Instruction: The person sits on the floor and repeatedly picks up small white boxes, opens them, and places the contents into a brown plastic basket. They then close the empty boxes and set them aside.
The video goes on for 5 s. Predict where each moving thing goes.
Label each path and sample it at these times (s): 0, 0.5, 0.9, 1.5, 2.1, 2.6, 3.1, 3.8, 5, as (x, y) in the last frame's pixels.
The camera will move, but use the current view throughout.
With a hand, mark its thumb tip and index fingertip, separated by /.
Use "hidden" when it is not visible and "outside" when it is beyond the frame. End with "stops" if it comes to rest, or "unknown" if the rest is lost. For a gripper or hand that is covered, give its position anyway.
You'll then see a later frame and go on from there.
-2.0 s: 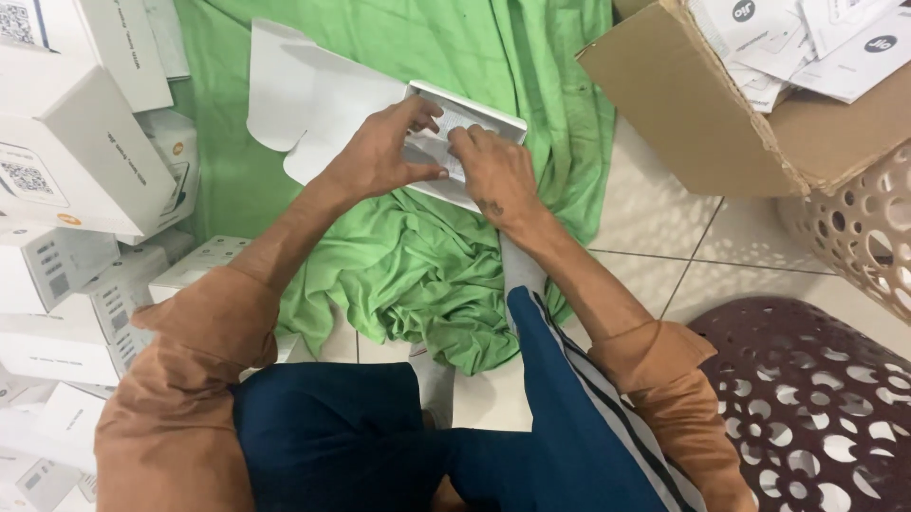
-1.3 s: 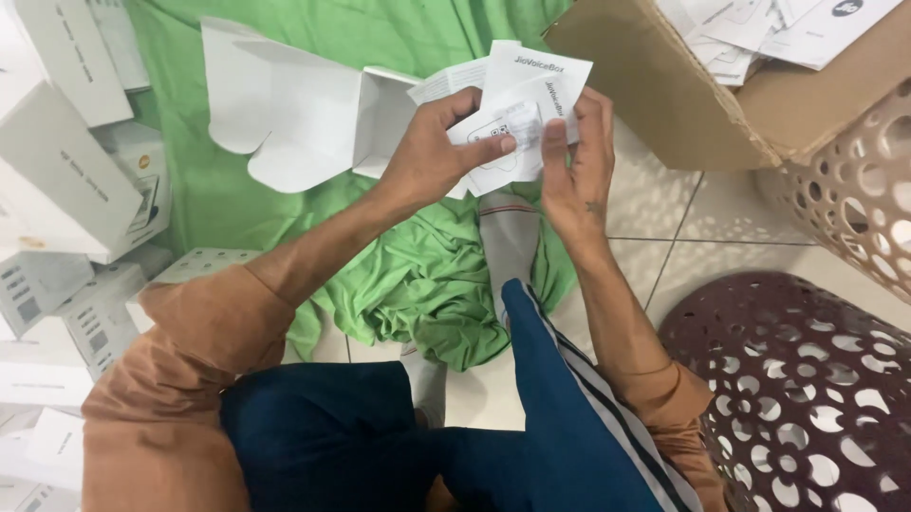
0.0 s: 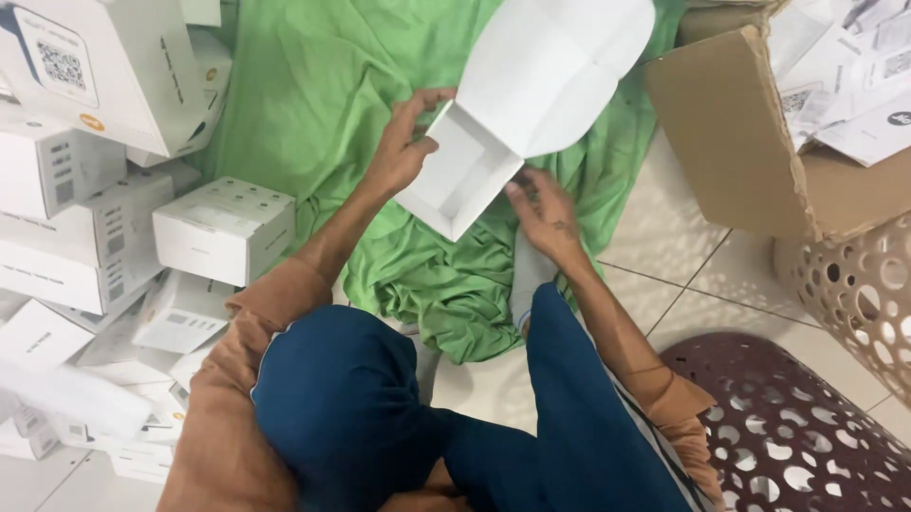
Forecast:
white JioVoiceBox carton: (477, 149) (488, 151) (480, 146) (490, 179) (469, 179) (473, 192) (475, 183) (435, 192) (504, 135)
left hand: (432, 135)/(442, 89) (457, 121)/(467, 70) (463, 101)/(464, 58) (466, 139)/(464, 92) (462, 56)/(438, 68) (490, 67)/(495, 72) (437, 163)/(478, 77) (392, 157)/(451, 138) (461, 99)/(496, 19)
right hand: (511, 189)/(523, 170) (645, 122)/(579, 139) (614, 268)/(606, 240) (524, 173)/(552, 129) (542, 91)/(533, 97) (564, 92)/(574, 70) (503, 203)/(516, 131) (489, 207)/(466, 164) (514, 192)/(539, 108)

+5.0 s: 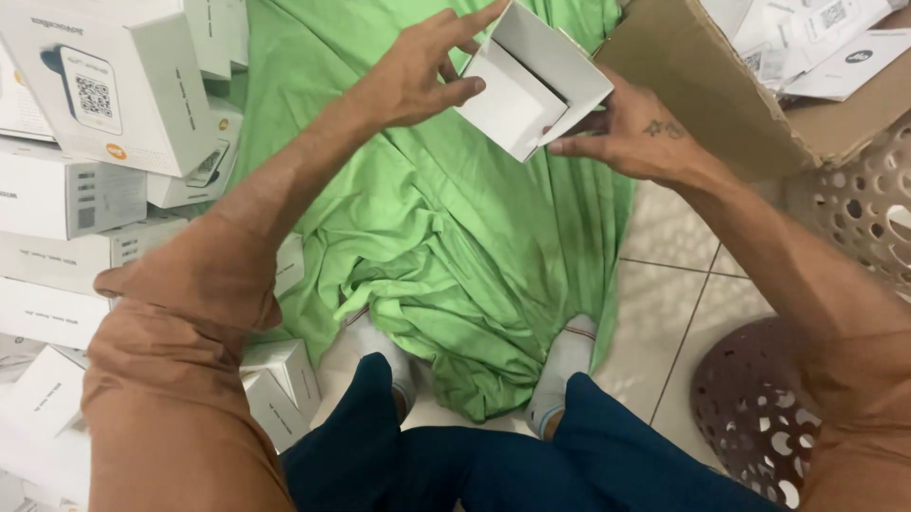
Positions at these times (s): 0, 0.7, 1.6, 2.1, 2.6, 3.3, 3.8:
white JioVoiceBox carton: (530, 85) (505, 101) (498, 108) (503, 92) (504, 103) (542, 72) outside
left hand: (479, 85)/outside (453, 108)/(478, 48) (442, 160)/(461, 76) (457, 125)/(472, 37) (455, 142)/(464, 45) (497, 53)/(508, 27) outside
right hand: (551, 155)/(559, 68) (536, 148)/(538, 70) (547, 152)/(526, 75) (544, 157)/(539, 72) (546, 147)/(560, 49) (600, 66)/(601, 61) outside

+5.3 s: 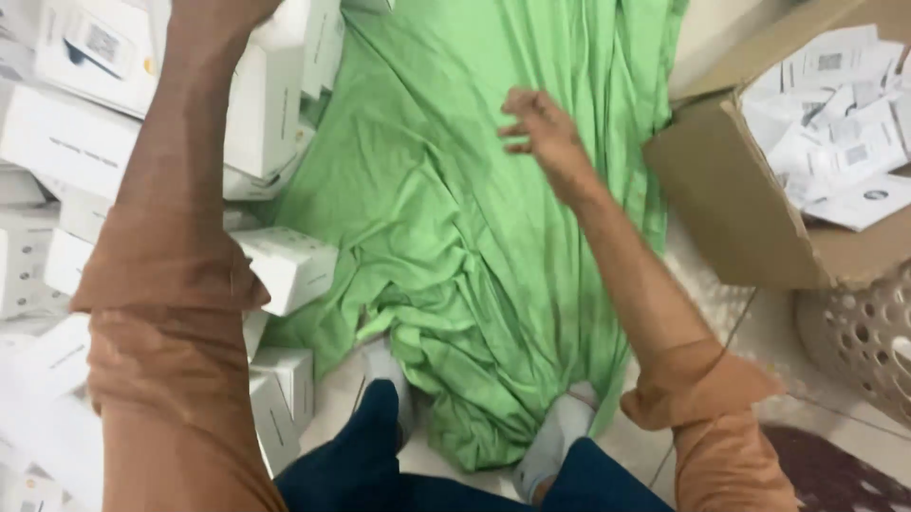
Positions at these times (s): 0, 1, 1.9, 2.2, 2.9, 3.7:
white JioVoiceBox carton: hidden (592, 224) (611, 279) (633, 308) (578, 278) (569, 257)
right hand: (531, 84)/(518, 83) (595, 237)/(638, 147) (584, 244)/(618, 185) (620, 298)/(621, 253) (650, 243)/(626, 210) (578, 305)/(582, 244)

